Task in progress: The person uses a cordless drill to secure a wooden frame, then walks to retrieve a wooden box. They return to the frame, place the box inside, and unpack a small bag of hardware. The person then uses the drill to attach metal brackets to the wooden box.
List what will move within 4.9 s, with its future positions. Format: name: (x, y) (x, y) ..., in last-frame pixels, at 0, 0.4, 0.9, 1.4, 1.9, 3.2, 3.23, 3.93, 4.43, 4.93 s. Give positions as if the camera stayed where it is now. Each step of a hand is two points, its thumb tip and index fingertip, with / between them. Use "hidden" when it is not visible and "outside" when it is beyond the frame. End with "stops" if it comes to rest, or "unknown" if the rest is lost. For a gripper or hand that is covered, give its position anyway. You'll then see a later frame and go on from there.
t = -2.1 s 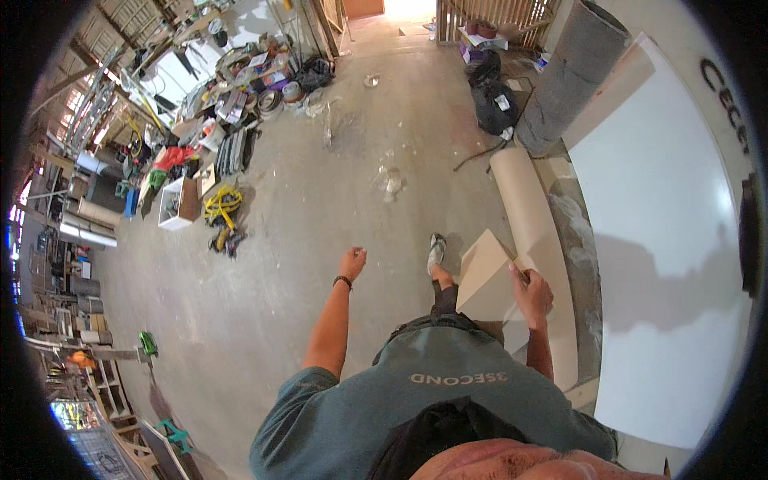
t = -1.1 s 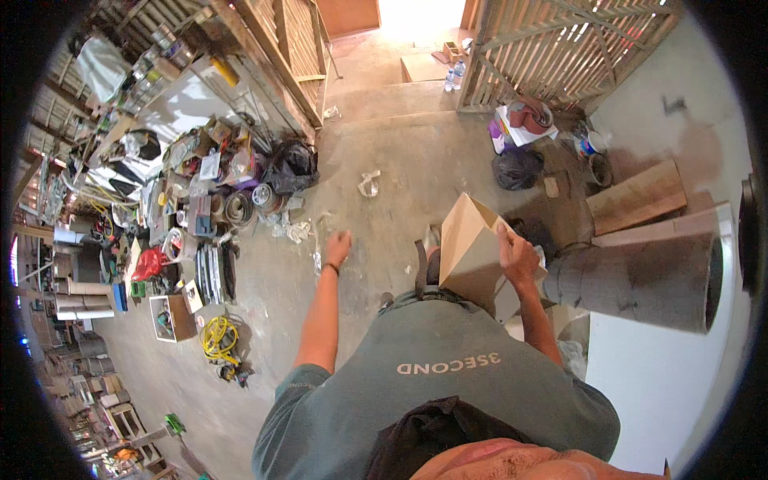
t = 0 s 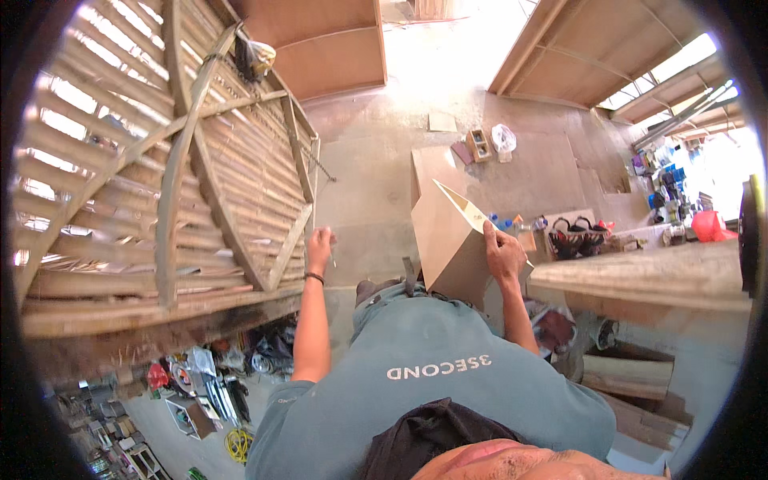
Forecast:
plywood drawer box: (456, 240) (462, 119) (465, 60) (444, 13) outside outside outside outside outside outside
left hand: (327, 230)/(331, 235) (370, 211)/(365, 213) (388, 120)/(386, 127) (398, 20)/(396, 24) (382, 6)/(383, 10) outside outside outside outside outside
right hand: (487, 225)/(490, 240) (487, 103)/(493, 123) (479, 45)/(484, 58) (448, 0)/(455, 9) outside outside outside outside outside outside

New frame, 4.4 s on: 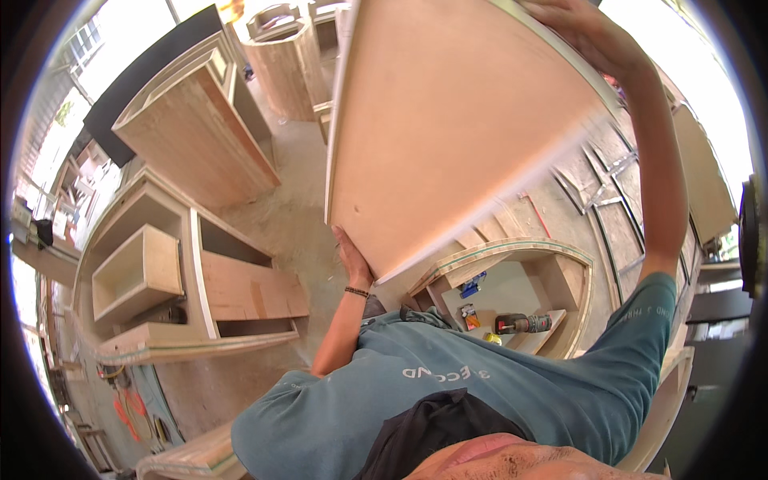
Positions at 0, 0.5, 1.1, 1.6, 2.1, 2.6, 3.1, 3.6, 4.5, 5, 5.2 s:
plywood drawer box: (444, 120) (384, 87) (443, 128) (481, 159) (464, 201) (467, 204) (464, 205) (458, 209) (465, 197) stops
left hand: (336, 229)/(355, 221) (335, 203)/(355, 197) (268, 177)/(283, 172) (415, 159)/(436, 172) (418, 224)/(442, 235) (426, 228)/(438, 237) (432, 225)/(441, 231) (424, 221)/(427, 232) (384, 282)/(382, 290) (385, 281)/(383, 286) (386, 306)/(386, 313)
right hand: (533, 3)/(510, 7) outside unknown

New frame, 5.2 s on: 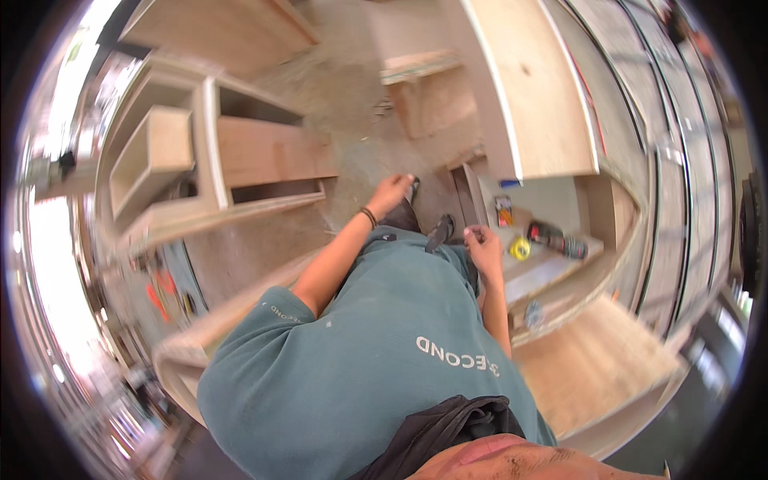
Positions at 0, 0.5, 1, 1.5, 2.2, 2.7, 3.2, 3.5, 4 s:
left hand: (410, 179)/(410, 187) (371, 194)/(369, 198) (304, 136)/(310, 143) (306, 46)/(310, 56) outside outside outside outside outside
right hand: (468, 233)/(469, 234) (411, 163)/(414, 166) (320, 72)/(326, 79) outside outside outside outside outside outside

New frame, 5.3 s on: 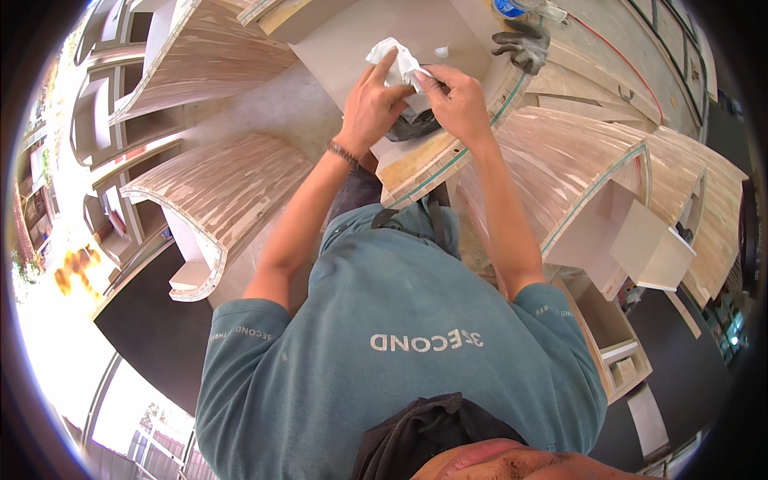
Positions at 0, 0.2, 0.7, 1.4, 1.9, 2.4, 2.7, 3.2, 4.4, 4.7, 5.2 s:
white plastic bag: (396, 62) (408, 51) (417, 46) stops
small clear bag of screws: hidden hidden hidden (449, 111) (445, 180) (431, 238) (451, 268) (489, 299) (523, 338) (525, 337) (551, 333)
left hand: (401, 100)/(411, 91) (406, 71)/(404, 66) (408, 82)/(403, 60) (444, 108)/(441, 104) (463, 182)/(456, 165) (436, 258)/(429, 243) (452, 289)/(449, 271) (486, 311)/(486, 300) (514, 343)/(522, 333) (522, 349)/(527, 340) (558, 332)/(554, 330)
right hand: (421, 75)/(421, 71) (434, 63)/(430, 59) (428, 106)/(426, 97) (469, 118)/(455, 120) (460, 195)/(461, 195) (427, 252)/(432, 252) (447, 276)/(445, 277) (482, 309)/(480, 304) (510, 340)/(507, 339) (516, 337)/(514, 338) (552, 345)/(548, 337)

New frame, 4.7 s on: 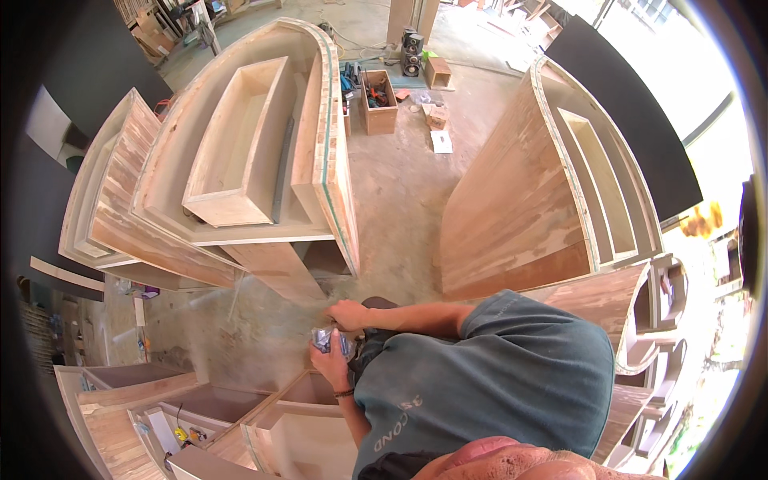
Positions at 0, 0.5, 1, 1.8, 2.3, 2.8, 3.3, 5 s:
small clear bag of screws: (328, 341) (285, 354) (260, 336) (236, 353) (196, 403) (174, 436) (161, 477) outside
left hand: (331, 334)/(321, 338) (267, 348)/(273, 345) (249, 325)/(251, 324) (219, 347)/(228, 352) (191, 399)/(193, 399) (176, 436)/(178, 439) outside outside
right hand: (333, 329)/(332, 321) (277, 345)/(287, 346) (259, 341)/(263, 336) (238, 366)/(241, 348) (181, 401)/(190, 394) (169, 440)/(169, 432) (158, 474)/(156, 474) outside

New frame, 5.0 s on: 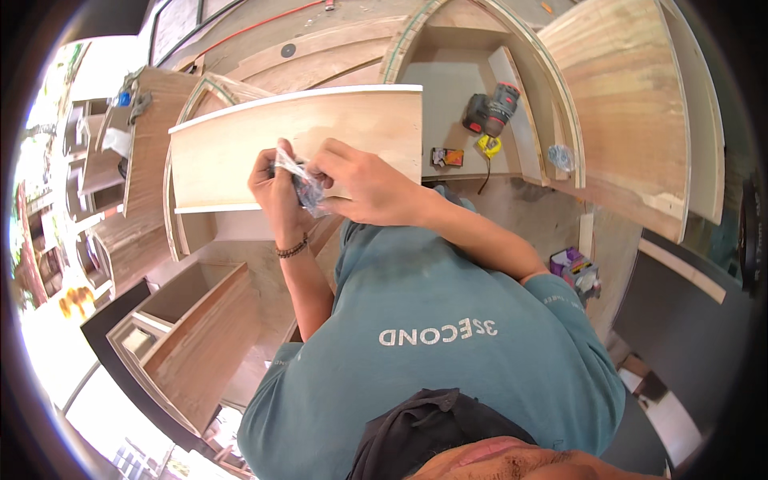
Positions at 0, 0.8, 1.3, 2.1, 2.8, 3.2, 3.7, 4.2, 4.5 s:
small clear bag of screws: (305, 185) (302, 159) (259, 156) (350, 148) (354, 151) (350, 156) (350, 142) (355, 150) (358, 159)
left hand: (280, 144)/(290, 157) (265, 131)/(285, 130) (196, 148)/(227, 125) (326, 123)/(326, 105) (336, 148)/(335, 134) (333, 152)/(324, 136) (332, 139)/(319, 135) (323, 156)/(310, 148) (324, 149)/(319, 151)
right hand: (321, 208)/(313, 178) (327, 187)/(329, 187) (333, 161)/(338, 146) (357, 123)/(356, 118) (349, 147)/(342, 138) (344, 158)/(349, 141) (349, 146)/(346, 134) (352, 136)/(336, 124) (354, 147)/(335, 127)

